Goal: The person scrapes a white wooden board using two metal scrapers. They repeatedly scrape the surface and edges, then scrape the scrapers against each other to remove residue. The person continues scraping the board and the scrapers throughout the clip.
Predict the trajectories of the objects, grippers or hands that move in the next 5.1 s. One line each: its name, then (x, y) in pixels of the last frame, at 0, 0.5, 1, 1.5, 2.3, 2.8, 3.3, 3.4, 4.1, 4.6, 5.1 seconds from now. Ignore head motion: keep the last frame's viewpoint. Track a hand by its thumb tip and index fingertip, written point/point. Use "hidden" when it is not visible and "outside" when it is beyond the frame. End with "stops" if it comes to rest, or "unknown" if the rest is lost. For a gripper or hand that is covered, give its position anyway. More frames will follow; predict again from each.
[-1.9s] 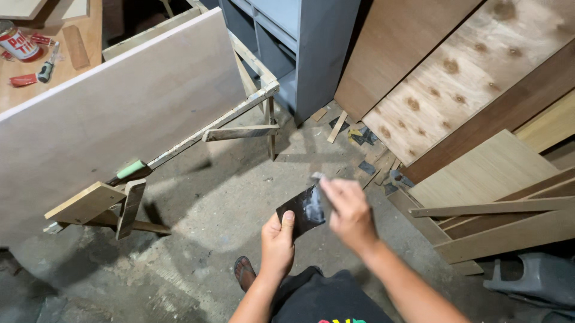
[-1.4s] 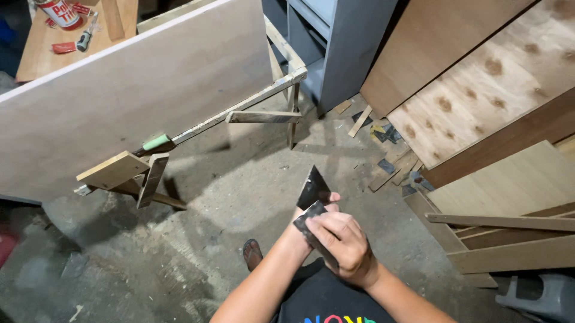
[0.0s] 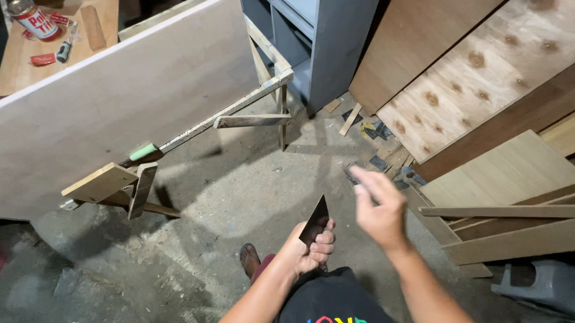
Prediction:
dark metal scraper blade with pale smudge: (315, 222) (327, 239) (320, 238) (309, 213) (315, 216) (314, 210) (327, 212) (330, 213) (306, 188) (321, 190) (310, 185)
metal scraper blade with white streaks: (356, 180) (342, 200) (347, 226) (379, 213) (358, 200) (357, 208) (377, 186) (372, 182) (360, 204) (359, 172) (362, 193)
left hand: (330, 224)/(328, 226) (344, 242)/(342, 244) (338, 236)/(330, 249) (293, 201)/(295, 215) (298, 197)/(299, 207) (294, 193)/(300, 199) (323, 211)/(319, 204) (327, 212)/(328, 206) (300, 197)/(306, 186) (315, 202)/(326, 195) (300, 202)/(310, 189)
right hand: (360, 186)/(352, 170) (345, 193)/(348, 175) (347, 215)/(343, 199) (378, 211)/(377, 199) (359, 206)/(353, 193) (357, 214)/(350, 203) (379, 179)/(391, 169) (374, 176)/(385, 169) (361, 205)/(364, 192) (374, 182)/(359, 173) (367, 191)/(365, 190)

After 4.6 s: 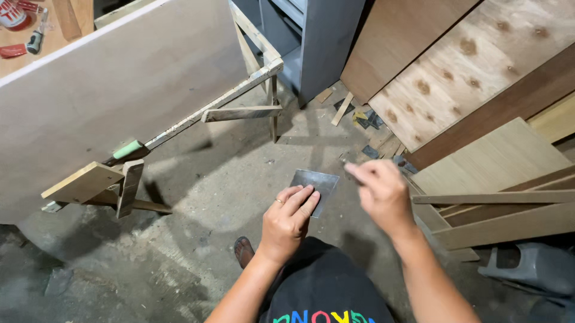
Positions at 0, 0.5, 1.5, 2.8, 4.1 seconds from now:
dark metal scraper blade with pale smudge: (314, 189) (302, 184) (302, 211) (136, 263) (152, 280)
metal scraper blade with white streaks: (352, 170) (355, 191) (363, 178) (106, 240) (157, 240)
left hand: (307, 202)/(319, 195) (292, 201)/(302, 189) (292, 198)/(301, 195) (106, 263)/(113, 278) (161, 258)/(166, 254)
right hand: (366, 180)/(352, 171) (360, 188)/(358, 188) (374, 176)/(375, 168) (159, 282)/(157, 274) (166, 275)/(136, 268)

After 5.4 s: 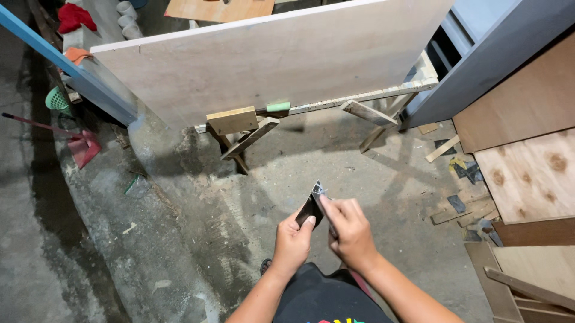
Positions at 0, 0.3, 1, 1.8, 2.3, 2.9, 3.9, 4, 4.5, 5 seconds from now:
dark metal scraper blade with pale smudge: (327, 218) (319, 215) (359, 197) (316, 226) (313, 228) (314, 226) (310, 200) (307, 203) (281, 205) (200, 209)
metal scraper blade with white streaks: (312, 205) (310, 204) (308, 210) (309, 203) (309, 202) (300, 211) (286, 211) (287, 211) (272, 205) (207, 204)
left hand: (314, 217)/(320, 201) (312, 216)/(320, 204) (306, 216)/(295, 192) (310, 209)/(325, 219) (312, 209)/(324, 222) (309, 212)/(314, 226) (303, 202)/(315, 217) (302, 199)/(313, 213) (286, 199)/(293, 213) (224, 202)/(227, 214)
right hand: (341, 224)/(325, 196) (329, 223)/(319, 201) (358, 203)/(354, 185) (315, 227)/(314, 210) (314, 235)/(307, 214) (323, 233)/(311, 220) (318, 203)/(306, 197) (317, 211)/(304, 202) (290, 208)/(277, 202) (204, 214)/(193, 204)

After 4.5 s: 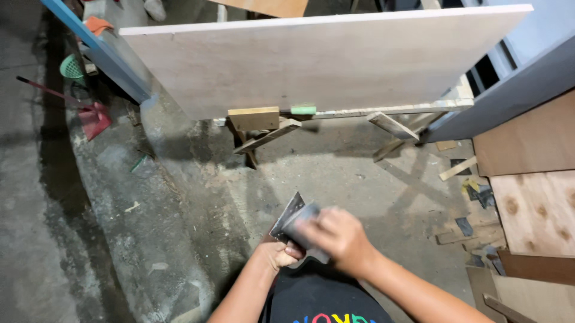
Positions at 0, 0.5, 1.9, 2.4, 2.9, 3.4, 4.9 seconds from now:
dark metal scraper blade with pale smudge: (304, 228) (217, 219) (111, 118) (56, 77) (66, 41) (113, 6) outside
metal scraper blade with white streaks: (287, 217) (220, 208) (129, 159) (143, 116) (149, 86) (173, 52) outside
left hand: (302, 213)/(308, 229) (237, 207)/(239, 221) (139, 155)/(138, 159) (144, 122)/(145, 120) (147, 91)/(150, 94) (176, 45)/(176, 55) outside
right hand: (313, 232)/(300, 223) (221, 225)/(210, 213) (131, 118)/(91, 104) (62, 78)/(50, 63) (58, 51)/(66, 32) (113, 2)/(122, 4) outside

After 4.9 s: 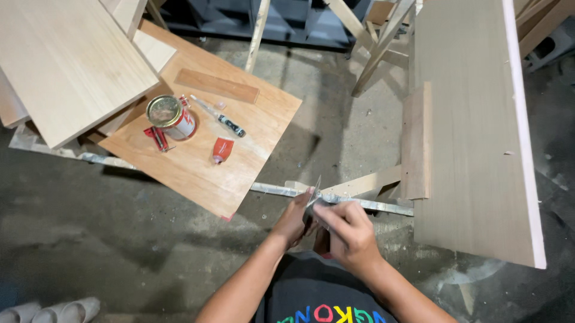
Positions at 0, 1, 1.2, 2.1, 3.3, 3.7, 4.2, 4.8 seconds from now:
dark metal scraper blade with pale smudge: (321, 212) (369, 170) (372, 175) (353, 200) (345, 189) (345, 184) (331, 190) (337, 213)
metal scraper blade with white streaks: (314, 196) (321, 185) (313, 183) (314, 193) (323, 166) (321, 161) (305, 175) (315, 201)
left hand: (312, 187)/(315, 212) (314, 161)/(312, 168) (305, 159)/(306, 163) (309, 177)/(314, 179) (306, 164)/(316, 160) (311, 159)/(314, 154) (298, 171)/(299, 170) (313, 195)/(302, 198)
right hand: (333, 217)/(317, 207) (370, 172)/(363, 154) (369, 178)/(382, 159) (344, 194)/(354, 179) (353, 193)/(338, 184) (352, 188)/(337, 179) (346, 197)/(330, 182) (346, 220)/(338, 209)

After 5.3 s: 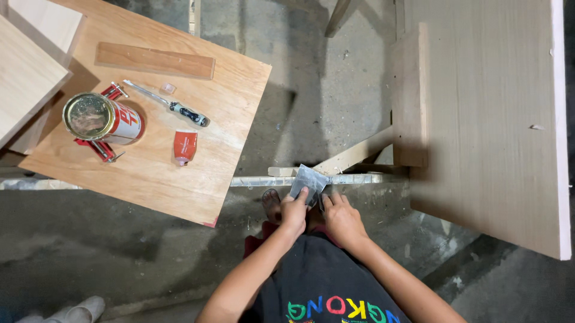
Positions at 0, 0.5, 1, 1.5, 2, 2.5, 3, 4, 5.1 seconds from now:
dark metal scraper blade with pale smudge: (322, 201) (323, 196) (320, 199) (318, 197) (319, 193) (323, 194) (313, 188) (316, 191) (316, 193)
right hand: (326, 213)/(324, 196) (323, 207)/(323, 196) (323, 207)/(321, 199) (325, 204)/(322, 202) (326, 200)/(324, 192) (327, 208)/(325, 202) (322, 190)/(322, 186) (327, 197)/(326, 192) (322, 199)/(322, 195)

